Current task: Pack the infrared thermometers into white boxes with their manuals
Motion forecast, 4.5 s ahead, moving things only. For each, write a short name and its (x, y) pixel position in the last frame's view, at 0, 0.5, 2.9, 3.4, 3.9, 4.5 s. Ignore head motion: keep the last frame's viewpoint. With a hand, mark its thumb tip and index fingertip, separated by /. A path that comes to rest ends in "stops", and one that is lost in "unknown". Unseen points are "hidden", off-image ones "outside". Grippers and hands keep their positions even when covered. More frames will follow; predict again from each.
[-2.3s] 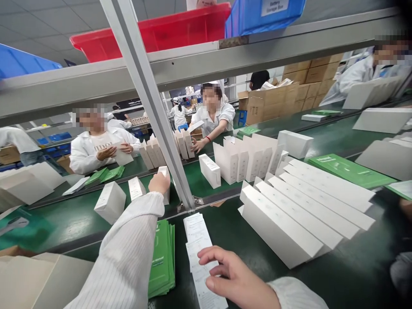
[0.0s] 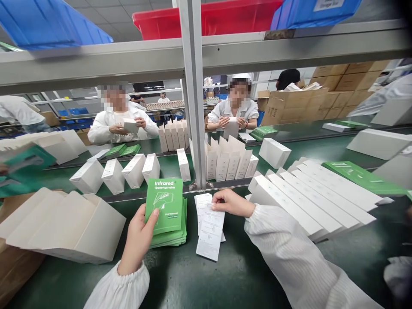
green thermometer manual: (164, 205) (168, 219) stops
white instruction leaflet: (210, 232) (208, 255) stops
bunch of open white boxes: (227, 160) (227, 160) hidden (93, 155) hidden outside
left hand: (157, 208)/(157, 201) (167, 198)/(160, 184) unknown
right hand: (210, 208)/(213, 210) (221, 179)/(218, 174) unknown

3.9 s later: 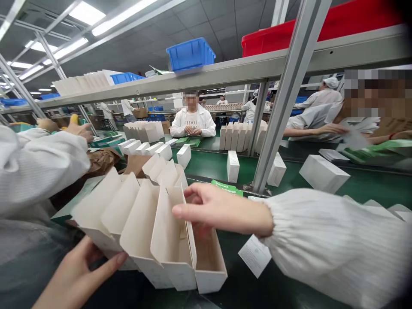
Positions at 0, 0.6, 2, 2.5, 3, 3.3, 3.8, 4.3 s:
green thermometer manual: (229, 190) (229, 190) (229, 190) (229, 190) (229, 190) (234, 202) (238, 209) (279, 234)
white instruction leaflet: (256, 254) (256, 254) (256, 254) (256, 254) (259, 246) (260, 248) (271, 248) (302, 272)
bunch of open white boxes: (154, 232) (151, 224) (164, 206) (180, 196) (199, 198) stops
right hand: (174, 212)/(179, 207) (163, 218)/(171, 208) (192, 252)/(201, 208) (203, 260)/(210, 209) (273, 239)/(270, 218) (275, 238)/(269, 220) (285, 232)/(286, 231) (307, 239)/(309, 234)

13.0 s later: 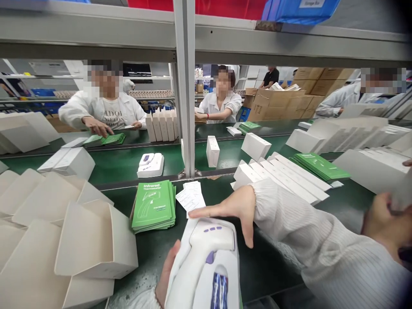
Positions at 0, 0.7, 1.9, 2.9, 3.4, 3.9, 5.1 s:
white instruction leaflet: hidden (184, 303) (190, 219) (199, 203) (186, 231) hidden hidden
infrared thermometer in white tray: (205, 264) (201, 252) (212, 199) (220, 184) (200, 204) hidden hidden
white box with tuck flap: hidden hidden (145, 297) (184, 264) (187, 279) (186, 285) (198, 264)
left hand: (180, 237)/(211, 244) (175, 232)/(201, 229) (111, 290)/(86, 268) (168, 209)/(176, 207) (174, 209)/(181, 204) (173, 214)/(178, 211) (169, 223)/(166, 221)
right hand: (232, 224)/(195, 201) (204, 204)/(191, 213) (223, 173)/(211, 176) (231, 163)/(222, 165) (213, 173)/(204, 178) unknown

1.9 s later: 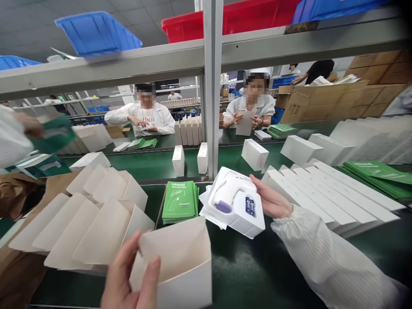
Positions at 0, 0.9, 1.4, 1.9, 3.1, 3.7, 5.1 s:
white instruction leaflet: (212, 218) (222, 204) (209, 229) hidden hidden hidden hidden
infrared thermometer in white tray: (235, 202) (244, 188) (222, 205) hidden hidden hidden hidden
white box with tuck flap: (175, 268) (206, 256) (208, 270) (207, 277) (219, 261) (233, 279) (237, 290)
left hand: (153, 254)/(137, 236) (193, 204)/(199, 205) (198, 206)/(204, 202) (197, 210)/(201, 209) (193, 217)/(191, 216) (205, 247)/(206, 239) (214, 262)/(223, 250)
right hand: (247, 178)/(235, 179) (256, 168)/(246, 169) (236, 177)/(227, 181) unknown

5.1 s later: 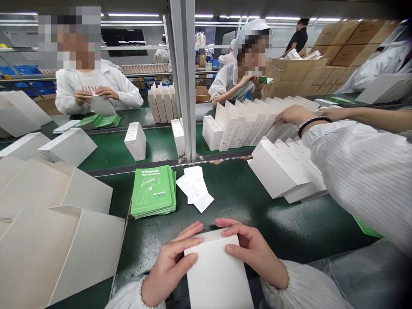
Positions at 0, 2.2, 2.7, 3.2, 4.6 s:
white box with tuck flap: (217, 273) hidden (89, 144) stops
right hand: (227, 250)/(224, 239) (268, 130)/(253, 136) (351, 121)/(310, 133) unknown

